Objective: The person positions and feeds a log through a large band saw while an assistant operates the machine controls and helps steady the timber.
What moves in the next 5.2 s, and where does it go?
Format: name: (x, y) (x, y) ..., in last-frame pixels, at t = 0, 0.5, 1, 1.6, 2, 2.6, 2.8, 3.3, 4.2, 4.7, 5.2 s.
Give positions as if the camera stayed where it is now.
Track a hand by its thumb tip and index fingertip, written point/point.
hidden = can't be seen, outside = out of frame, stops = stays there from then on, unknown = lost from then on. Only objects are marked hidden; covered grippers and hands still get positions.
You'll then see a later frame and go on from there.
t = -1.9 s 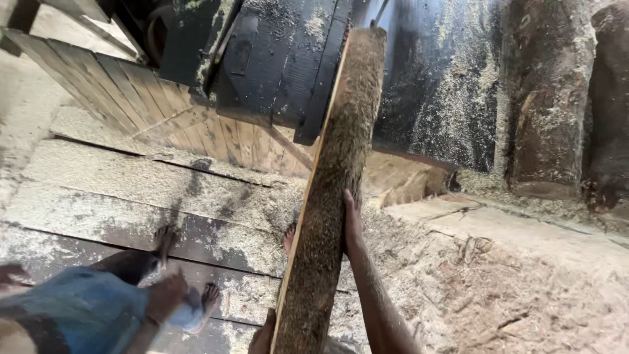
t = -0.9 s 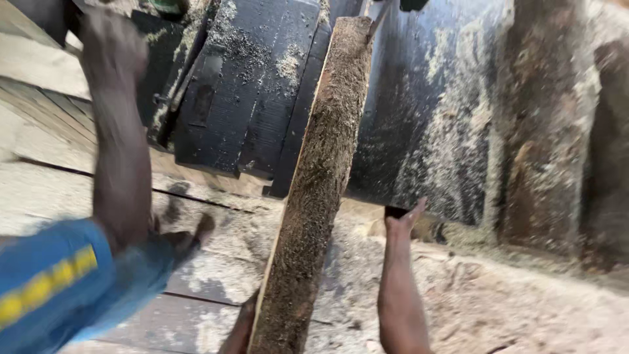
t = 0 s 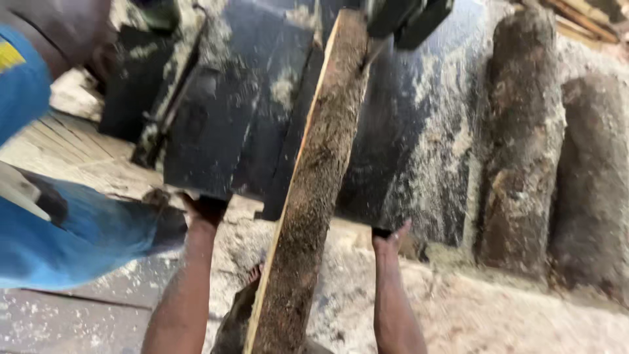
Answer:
long wavy-edged timber log: (314, 182) (314, 182) (314, 182) (357, 74) (360, 57) (360, 64) (366, 74) (363, 73) (359, 58) (341, 67) (399, 29)
left hand: (175, 192)/(213, 173) (173, 188)/(205, 173) (191, 171)/(210, 166) (298, 193)/(290, 171) (303, 164)/(296, 154) (285, 167)/(290, 158) (282, 167)/(291, 160) (288, 135)/(298, 140) (307, 76)/(318, 85) (322, 6)/(325, 13) (306, 279)/(308, 269)
right hand: (413, 214)/(396, 200) (411, 216)/(392, 211) (393, 209)/(377, 217) (299, 185)/(316, 175) (308, 161)/(322, 171) (322, 209)/(335, 183) (317, 210)/(337, 184) (321, 180)/(334, 161) (394, 209)/(418, 197) (396, 210)/(419, 197) (395, 209)/(414, 197)

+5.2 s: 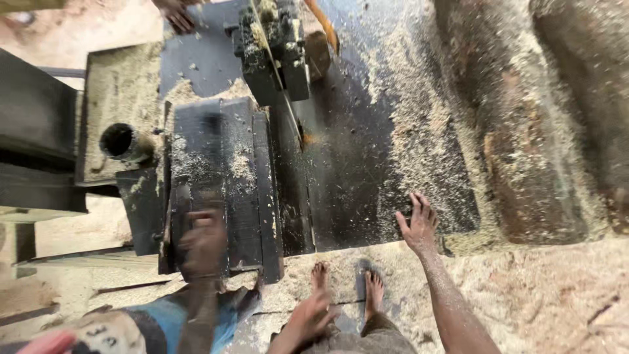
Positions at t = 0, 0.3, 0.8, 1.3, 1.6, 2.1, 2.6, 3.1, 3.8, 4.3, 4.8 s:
long wavy-edged timber log: (316, 51) (316, 51) (316, 51) (346, 164) (366, 198) (377, 208) (355, 269) (353, 305) (340, 262) (340, 242) (333, 211)
left hand: (335, 312)/(335, 301) (291, 328)/(282, 328) outside (345, 326)/(357, 331) (358, 326)/(369, 320) (402, 324)/(396, 304) outside outside outside outside (341, 339)/(344, 333)
right hand: (397, 212)/(412, 192) (435, 211)/(430, 205) (407, 208)/(427, 184) (379, 321)/(414, 271) (421, 333)/(428, 300) (420, 302)/(425, 289) outside outside outside outside/(392, 336) (376, 325)/(384, 305)

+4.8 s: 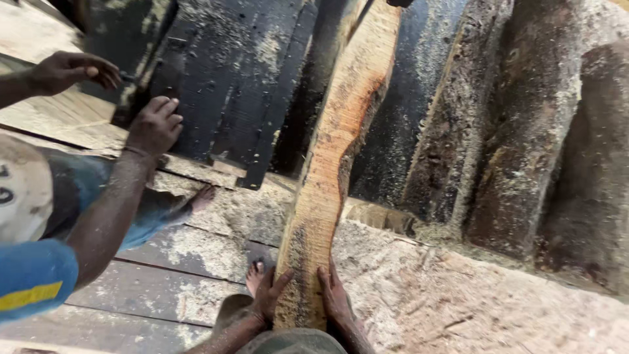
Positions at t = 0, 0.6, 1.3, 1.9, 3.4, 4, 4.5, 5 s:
long wavy-edged timber log: (331, 152) (344, 105) (354, 61) (355, 64) outside outside outside (403, 6)
left hand: (288, 271)/(287, 267) (306, 218)/(297, 216) (328, 156)/(309, 147) (330, 150)/(317, 150) (320, 78)/(319, 76) (326, 177)/(331, 180) (269, 217)/(264, 211) (229, 200)/(254, 199)
right hand: (322, 270)/(330, 257) (338, 220)/(345, 211) (353, 161)/(351, 164) (355, 152)/(365, 148) (374, 72)/(396, 80) (381, 52)/(403, 61) (392, 4)/(405, 22) (269, 133)/(286, 115)

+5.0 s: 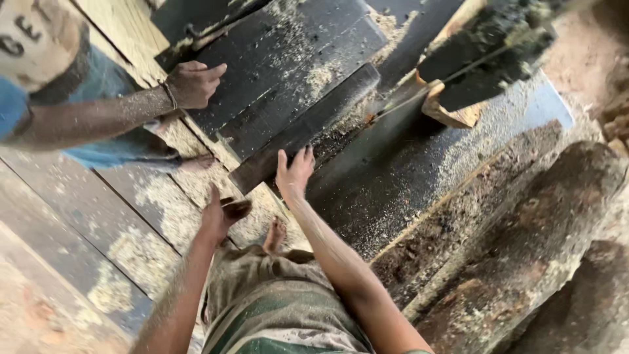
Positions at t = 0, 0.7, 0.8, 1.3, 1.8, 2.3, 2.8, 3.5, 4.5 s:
long wavy-edged timber log: (457, 103) (457, 103) (434, 134) (342, 236) (231, 272) (258, 223) (289, 194) (339, 139) (374, 113)
left hand: (212, 184)/(236, 196) (184, 239)/(186, 246) (189, 233)/(189, 238) (266, 292)/(268, 270) (129, 348)/(136, 316) (155, 306)/(159, 284) (175, 278)/(184, 256) (245, 228)/(249, 194) (305, 190)/(297, 144)
right hand: (282, 148)/(307, 141) (395, 196)/(403, 191) (393, 201)/(414, 201) (311, 301)/(325, 294) (232, 295)/(250, 281) (248, 251)/(263, 241) (279, 216)/(294, 215) (294, 209)/(314, 207) (348, 162)/(358, 158)

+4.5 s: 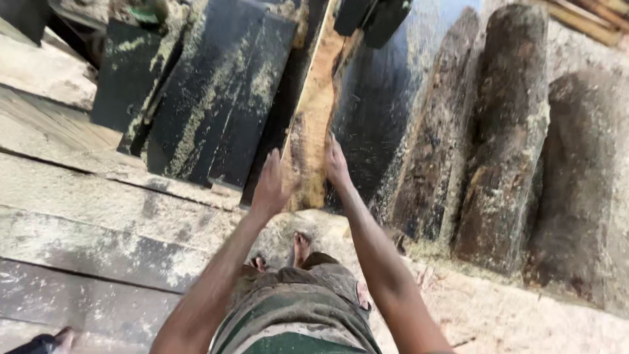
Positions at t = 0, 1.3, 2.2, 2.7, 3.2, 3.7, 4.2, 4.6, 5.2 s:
long wavy-edged timber log: (319, 84) (329, 52) (436, 149) stops
thin bark-covered slab: (439, 128) (439, 128) (434, 127) (367, 174) (303, 258) (303, 232) (322, 149) (331, 125) (331, 118)
left hand: (304, 178)/(274, 145) (305, 116)/(304, 84) (237, 270)/(231, 259) (291, 266)/(286, 261) outside (266, 345)/(266, 334) (292, 248)/(285, 252) (299, 214)/(286, 222) (294, 235)/(290, 240)
right hand: (323, 136)/(330, 128) (353, 77)/(350, 75) (399, 157)/(442, 152) (320, 215)/(365, 213) outside/(311, 330) (289, 318)/(315, 294) (315, 211)/(334, 198) (317, 188)/(343, 173) (304, 246)/(318, 221)

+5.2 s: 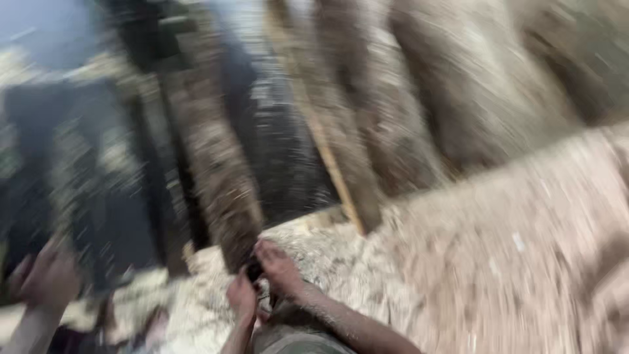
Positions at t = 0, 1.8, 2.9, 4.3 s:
thin bark-covered slab: (211, 143) (201, 50) (219, 280) (175, 104)
left hand: (247, 268)/(247, 274) outside outside (229, 206)/(222, 200)
right hand: (260, 273)/(258, 243) (264, 152)/(273, 135) outside/(257, 330) (331, 188)/(360, 158)

